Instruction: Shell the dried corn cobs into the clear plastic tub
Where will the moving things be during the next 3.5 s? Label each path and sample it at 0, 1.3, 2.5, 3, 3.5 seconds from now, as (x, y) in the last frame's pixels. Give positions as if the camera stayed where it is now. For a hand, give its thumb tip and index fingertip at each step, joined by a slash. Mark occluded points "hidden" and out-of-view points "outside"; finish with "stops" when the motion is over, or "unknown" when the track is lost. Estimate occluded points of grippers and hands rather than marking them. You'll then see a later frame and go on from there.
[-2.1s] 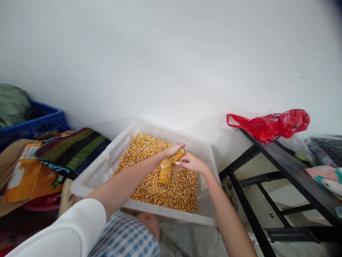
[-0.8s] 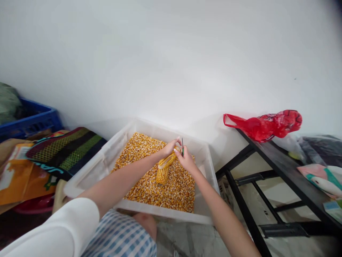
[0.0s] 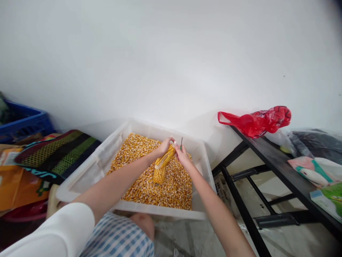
green-handled screwdriver: (181, 146) (181, 145) (184, 146) (189, 152) (199, 163)
left hand: (172, 137)/(175, 144) (173, 139)/(175, 145) (176, 139)/(181, 149) (172, 135)/(174, 142) (169, 133)/(173, 141)

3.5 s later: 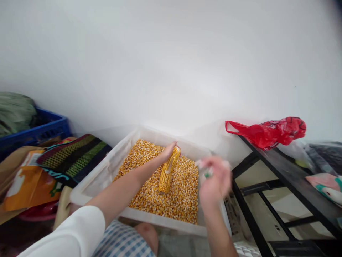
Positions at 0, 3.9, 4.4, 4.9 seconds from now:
green-handled screwdriver: (207, 174) (180, 151) (176, 152) (174, 153)
left hand: (177, 141)/(180, 149) (173, 145)/(172, 148) (165, 138)/(165, 142) (168, 145)/(166, 145)
right hand: (207, 163)/(198, 161) (173, 150)/(176, 152) (168, 153)/(171, 153) (170, 151)/(170, 156)

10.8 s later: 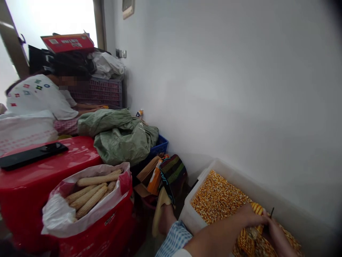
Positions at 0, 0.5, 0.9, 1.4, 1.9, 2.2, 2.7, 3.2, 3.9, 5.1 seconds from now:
partly shelled yellow corn cob: (255, 220) (256, 216) (259, 202) (253, 207) (266, 209) (265, 213) (262, 210) (264, 212) (266, 215) (264, 216)
green-handled screwdriver: (270, 216) (276, 207) (282, 205) (276, 217) (287, 218) (284, 226) (285, 219) (289, 220) (293, 222) hidden
right hand: (258, 211)/(254, 206) (269, 201)/(261, 204) (284, 205)/(280, 214) (271, 215)/(269, 219) (282, 215)/(278, 218) (277, 225)/(279, 233) (280, 215)/(277, 220) (283, 217)/(280, 223) (285, 221)/(285, 222) (284, 219)/(289, 221)

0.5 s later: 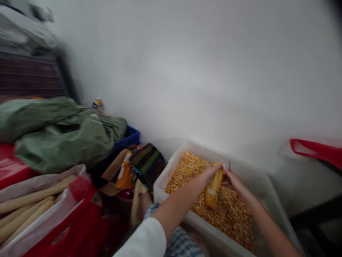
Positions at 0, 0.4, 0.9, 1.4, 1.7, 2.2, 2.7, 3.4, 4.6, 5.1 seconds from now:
partly shelled yellow corn cob: (216, 181) (219, 170) (214, 175) (222, 174) (222, 177) stops
green-handled screwdriver: (229, 170) (234, 167) (229, 178) (236, 176) (234, 183) (235, 177) (238, 177) (240, 178) hidden hidden
right hand: (224, 167)/(220, 171) (235, 167)/(233, 174) (226, 177)/(225, 181) (233, 175)/(231, 178) (230, 183)/(231, 189) (232, 176)/(230, 180) (234, 177)/(232, 181) (235, 179)/(235, 180) (234, 178)/(237, 178) (230, 174)/(234, 174)

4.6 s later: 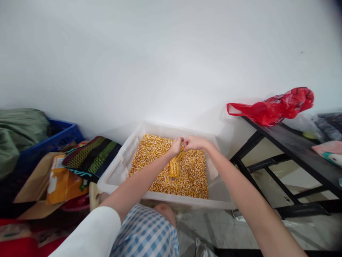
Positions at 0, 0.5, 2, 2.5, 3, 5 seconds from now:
partly shelled yellow corn cob: (180, 153) (178, 153) hidden hidden (172, 149) (172, 150)
right hand: (186, 150)/(188, 150) (183, 147)/(186, 147) (173, 156)/(173, 156) (176, 155)/(177, 151) (176, 150)/(176, 152) (182, 163)/(182, 164)

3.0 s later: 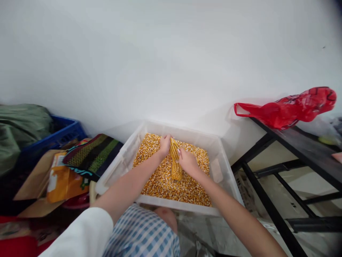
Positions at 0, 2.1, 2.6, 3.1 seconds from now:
green-handled screwdriver: (178, 151) hidden hidden (183, 143)
right hand: (179, 152)/(179, 153) (185, 165)/(184, 166) (186, 173)/(186, 173) (176, 150)/(181, 151)

